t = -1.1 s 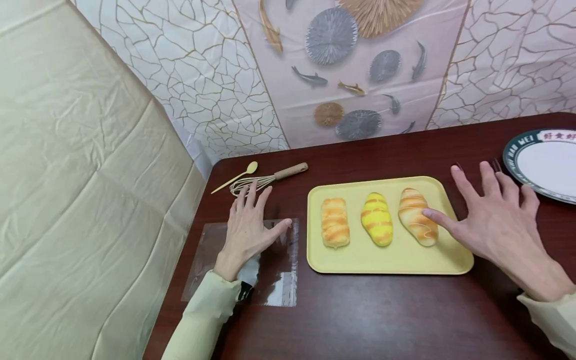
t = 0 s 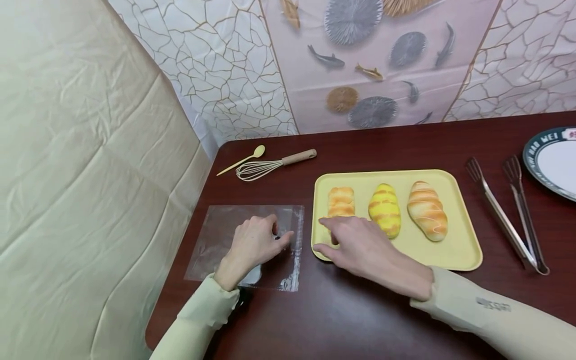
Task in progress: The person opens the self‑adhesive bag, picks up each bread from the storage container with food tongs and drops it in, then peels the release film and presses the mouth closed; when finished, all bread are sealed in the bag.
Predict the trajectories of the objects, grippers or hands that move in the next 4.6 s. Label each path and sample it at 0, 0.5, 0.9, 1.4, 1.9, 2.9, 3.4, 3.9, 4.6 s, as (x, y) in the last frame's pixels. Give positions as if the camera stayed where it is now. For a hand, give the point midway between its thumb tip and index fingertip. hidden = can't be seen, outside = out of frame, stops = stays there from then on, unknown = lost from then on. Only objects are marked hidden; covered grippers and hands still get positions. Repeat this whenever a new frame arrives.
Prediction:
clear plastic self-adhesive bag: (247, 246) (247, 246) (247, 245) (248, 246) (247, 243) (248, 238) stops
left hand: (288, 236) (284, 239) (288, 248) (291, 252) (284, 246) (278, 233) (274, 237) (266, 233) (271, 238)
right hand: (323, 234) (302, 259) (299, 269) (299, 268) (300, 268) (288, 249) (290, 252) (291, 252) (311, 228)

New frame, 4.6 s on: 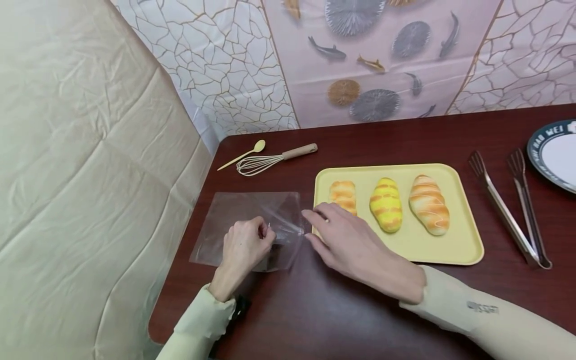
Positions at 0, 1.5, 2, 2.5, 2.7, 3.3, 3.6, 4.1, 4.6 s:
metal food tongs: (515, 209) (515, 209) (519, 202) (523, 194) (524, 191) (453, 210) (409, 232) (378, 240) (378, 232)
right hand: (312, 223) (526, 216) unknown

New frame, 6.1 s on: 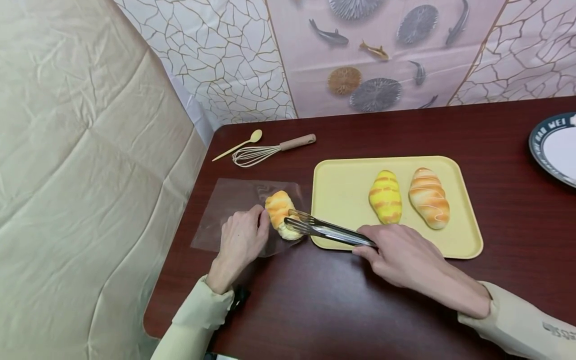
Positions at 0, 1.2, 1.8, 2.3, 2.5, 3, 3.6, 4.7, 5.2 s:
metal food tongs: (331, 231) (298, 225) (301, 225) (302, 226) (303, 227) (303, 227) (291, 220) (288, 228) (290, 221)
rectangular golden bread: (284, 214) (246, 207) (256, 205) (258, 206) (260, 210) (248, 199) (235, 203) stops
left hand: (270, 219) (273, 226) (268, 222) (266, 220) (266, 213) (269, 207) (277, 213) (273, 207) (278, 208)
right hand: (363, 249) (326, 233) (326, 238) (328, 240) (329, 240) (329, 240) (317, 232) (316, 243) (318, 235)

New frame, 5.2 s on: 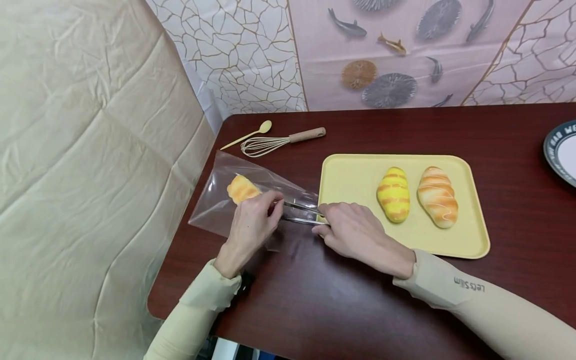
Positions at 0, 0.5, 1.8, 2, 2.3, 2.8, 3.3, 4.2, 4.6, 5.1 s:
clear plastic self-adhesive bag: (253, 203) (245, 194) (257, 207) stops
metal food tongs: (298, 213) (295, 208) (296, 211) (296, 210) (298, 214) (334, 226) (394, 231) (437, 234) (437, 229) (438, 225)
left hand: (287, 200) (295, 206) (286, 197) (287, 198) (283, 197) (275, 195) (279, 197) (283, 211) stops
right hand: (326, 228) (318, 220) (320, 223) (321, 223) (325, 225) (360, 245) (416, 263) (461, 267) (458, 257) (461, 248)

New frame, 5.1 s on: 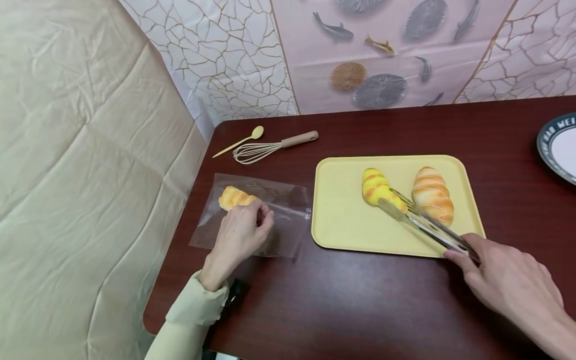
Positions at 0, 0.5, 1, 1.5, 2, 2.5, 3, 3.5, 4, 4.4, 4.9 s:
metal food tongs: (433, 227) (386, 240) (334, 229) (308, 221) (297, 210) (295, 207) (309, 209) (341, 223) (415, 227) (463, 230) (477, 237)
yellow striped croissant: (383, 193) (328, 216) (285, 213) (261, 200) (255, 195) (254, 190) (265, 192) stops
left hand: (273, 217) (274, 216) (272, 215) (273, 215) (275, 215) (274, 211) (273, 209) (275, 208) stops
right hand: (456, 249) (413, 259) (362, 245) (335, 236) (325, 227) (320, 221) (333, 225) (366, 242) (436, 254) (485, 250) unknown

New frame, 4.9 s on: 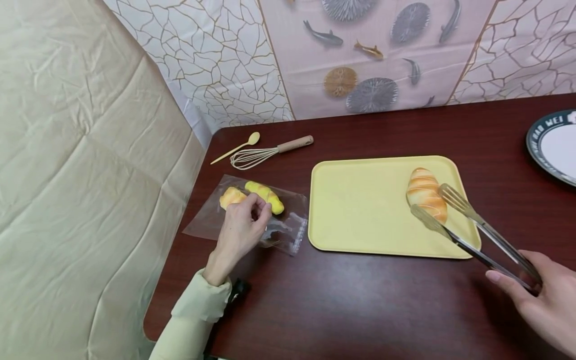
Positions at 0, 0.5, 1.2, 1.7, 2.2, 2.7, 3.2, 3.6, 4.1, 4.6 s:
metal food tongs: (469, 236) (483, 243) (479, 240) (481, 240) (483, 236) (479, 229) (428, 235) (383, 237) (342, 228) (318, 223)
large orange-striped croissant: (427, 198) (427, 198) (427, 198) (428, 196) (430, 195) (420, 188) (364, 202) (322, 220) (291, 221) (276, 222)

